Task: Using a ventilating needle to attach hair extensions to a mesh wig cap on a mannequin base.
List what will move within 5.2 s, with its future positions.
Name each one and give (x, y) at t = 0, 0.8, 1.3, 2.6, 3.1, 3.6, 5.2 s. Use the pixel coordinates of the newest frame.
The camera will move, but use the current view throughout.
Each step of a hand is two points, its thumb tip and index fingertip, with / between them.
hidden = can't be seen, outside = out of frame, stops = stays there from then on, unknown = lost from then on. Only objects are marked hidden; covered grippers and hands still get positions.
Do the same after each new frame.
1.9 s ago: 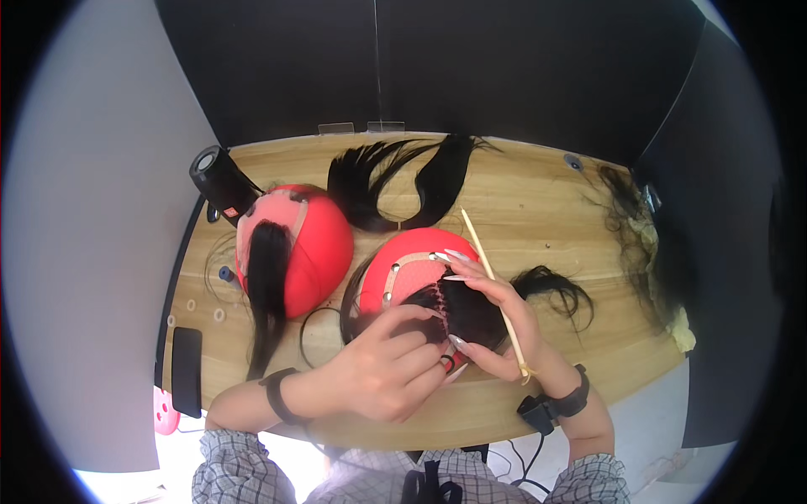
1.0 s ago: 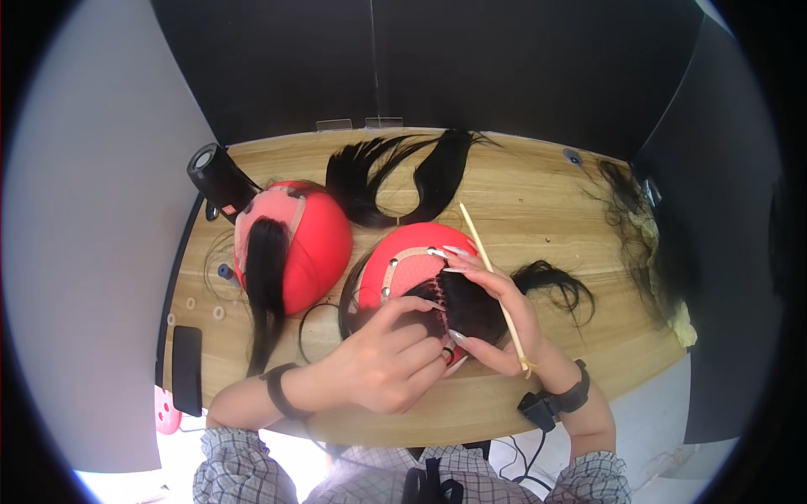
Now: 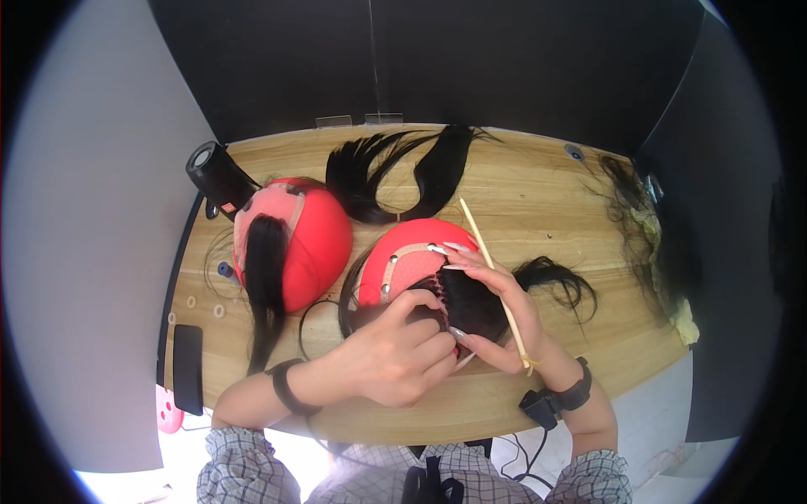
wooden-handled ventilating needle: hidden (520, 271) (494, 274) (591, 244) (588, 269) (468, 306) (578, 267)
thin lock of black hair: (345, 311) (352, 324) (353, 349) (344, 358) (341, 358) (344, 383) (353, 364)
left hand: (444, 364)/(444, 351) (455, 402)/(446, 395) (429, 445)/(436, 434) (408, 450)/(410, 439) (402, 462)/(402, 445) (398, 489)/(396, 462) (374, 287)/(370, 288)

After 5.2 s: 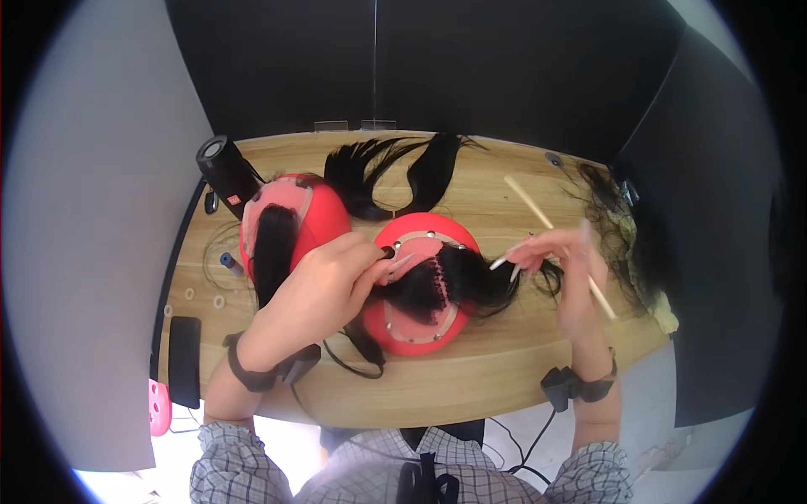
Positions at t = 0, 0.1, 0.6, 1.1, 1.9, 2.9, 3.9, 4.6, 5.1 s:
wooden-handled ventilating needle: (561, 246) (579, 240) (487, 265) (460, 256) (450, 247) (566, 309) (479, 234) (395, 154) (534, 156)
thin lock of black hair: (362, 340) (360, 333) (302, 328) (330, 247) (366, 238) (316, 322) (291, 339) stops
left hand: (383, 267)/(379, 269) (372, 256)/(365, 256) (291, 231)/(293, 236) (264, 205)/(284, 273) (332, 250)/(345, 291) (445, 365)/(443, 363) (448, 346)/(430, 351) (459, 355)/(440, 346) (448, 354)/(431, 351)
right hand: (558, 236)/(533, 229) (613, 236)/(543, 219) (452, 302)/(452, 257) (425, 303)/(419, 260) (410, 246)/(401, 226) (598, 312)/(530, 286) (436, 256)/(445, 245) (329, 165)/(352, 164) (540, 128)/(473, 141)

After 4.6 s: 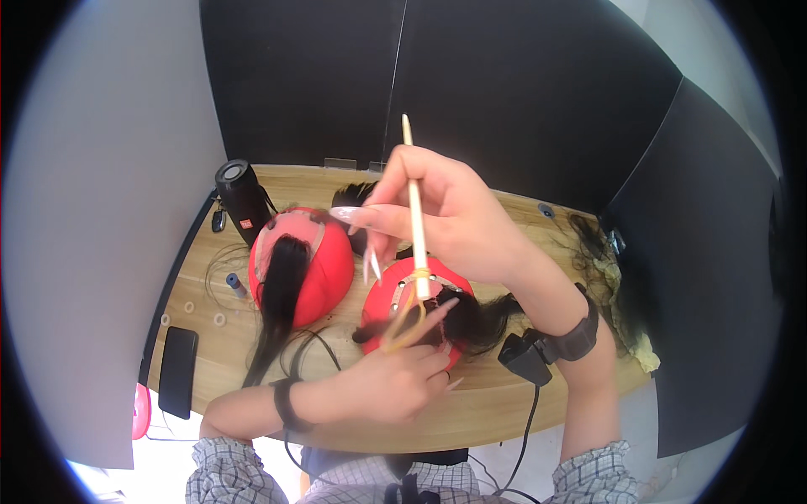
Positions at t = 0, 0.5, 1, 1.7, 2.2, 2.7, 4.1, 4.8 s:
wooden-handled ventilating needle: (415, 209) (526, 213) (586, 215) (608, 231) (595, 235) (536, 278) (516, 287) (521, 304)
thin lock of black hair: (296, 360) (291, 363) (299, 351) (275, 287) (313, 328) (314, 361) (322, 364) (321, 365)
left hand: (449, 386)/(432, 377) (438, 385)/(423, 382) (425, 377)/(407, 382) (235, 190)/(242, 224) (407, 364)/(382, 363) (429, 381)/(422, 371) (438, 383)/(420, 383) (434, 386)/(425, 376)
right hand: (360, 213)/(378, 213) (533, 190)/(474, 198) (599, 205)/(574, 183) (624, 214)/(594, 206) (607, 216)/(580, 203) (537, 254)/(504, 274) (470, 290)/(469, 307) (478, 310)/(471, 312)

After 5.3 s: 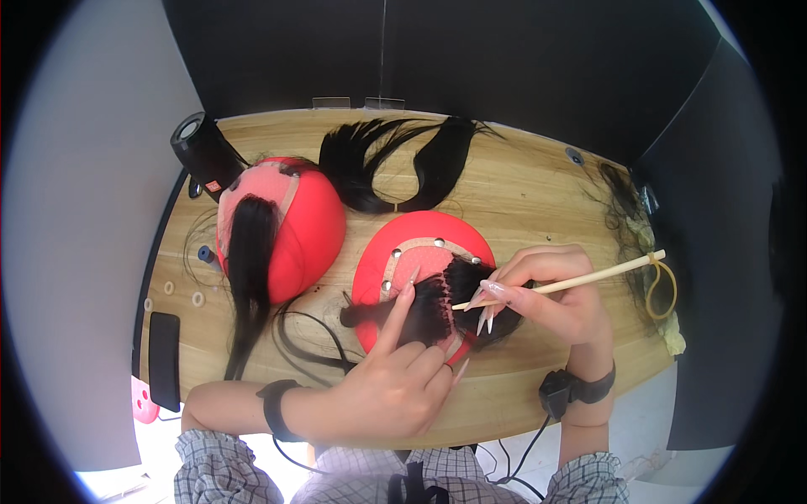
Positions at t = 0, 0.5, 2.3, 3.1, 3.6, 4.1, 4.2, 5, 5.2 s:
wooden-handled ventilating needle: (560, 285) (560, 276) (545, 261) (545, 260) (543, 262) (544, 263) (544, 263) stops
right hand: (502, 294)/(492, 298) (504, 283)/(490, 291) (503, 270)/(486, 278) (503, 270)/(484, 282) (502, 271)/(482, 284) (499, 275)/(480, 287) (499, 275)/(480, 287) (501, 280)/(496, 303) (499, 286)/(495, 307)

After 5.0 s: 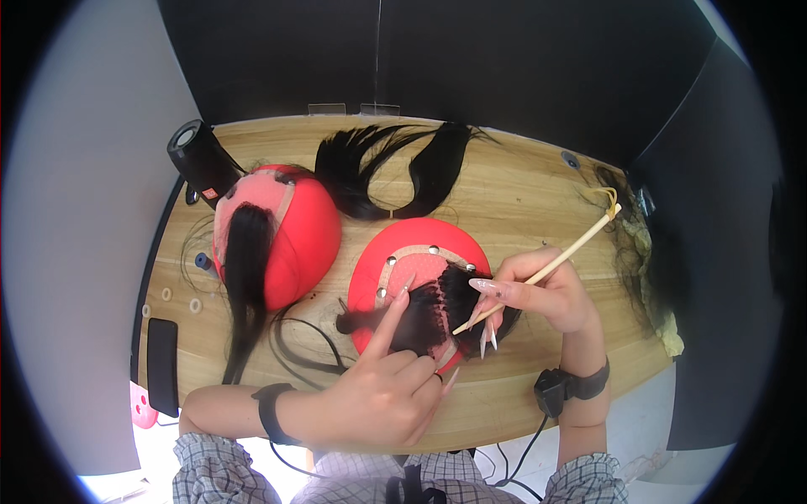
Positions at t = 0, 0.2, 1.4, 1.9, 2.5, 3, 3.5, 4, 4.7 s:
wooden-handled ventilating needle: (540, 273) (540, 276) (612, 255) (531, 253) (530, 255) (530, 256) (530, 259) stops
right hand: (497, 286)/(491, 309) (494, 293)/(491, 313) (589, 246)/(576, 261) (493, 262)/(487, 277) (484, 265)/(482, 280) (483, 271)/(482, 286) (480, 275)/(486, 292) (480, 279)/(487, 298) (479, 280)/(483, 298)

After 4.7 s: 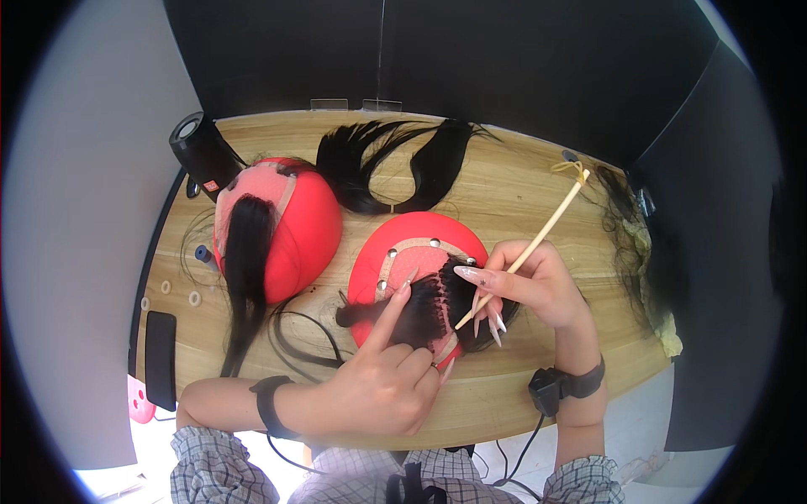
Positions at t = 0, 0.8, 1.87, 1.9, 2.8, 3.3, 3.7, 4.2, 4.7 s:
wooden-handled ventilating needle: (525, 255) (524, 256) (509, 258) (509, 258) (542, 256) (618, 227) (550, 254) (517, 236) (518, 235)
left hand: (431, 370)/(401, 387) (430, 372)/(402, 385) (432, 371)/(401, 387) (431, 371)/(401, 387) (429, 369)/(401, 386) (426, 376)/(419, 366) (426, 368)/(400, 383) (425, 377)/(406, 380) unknown
right hand: (479, 274)/(484, 292) (477, 287)/(482, 294) (481, 280)/(474, 293) (481, 279)/(473, 293) (512, 294)/(511, 304) (594, 248)/(599, 257) (515, 266)/(492, 275) (486, 245)/(473, 264) (489, 243)/(472, 263)

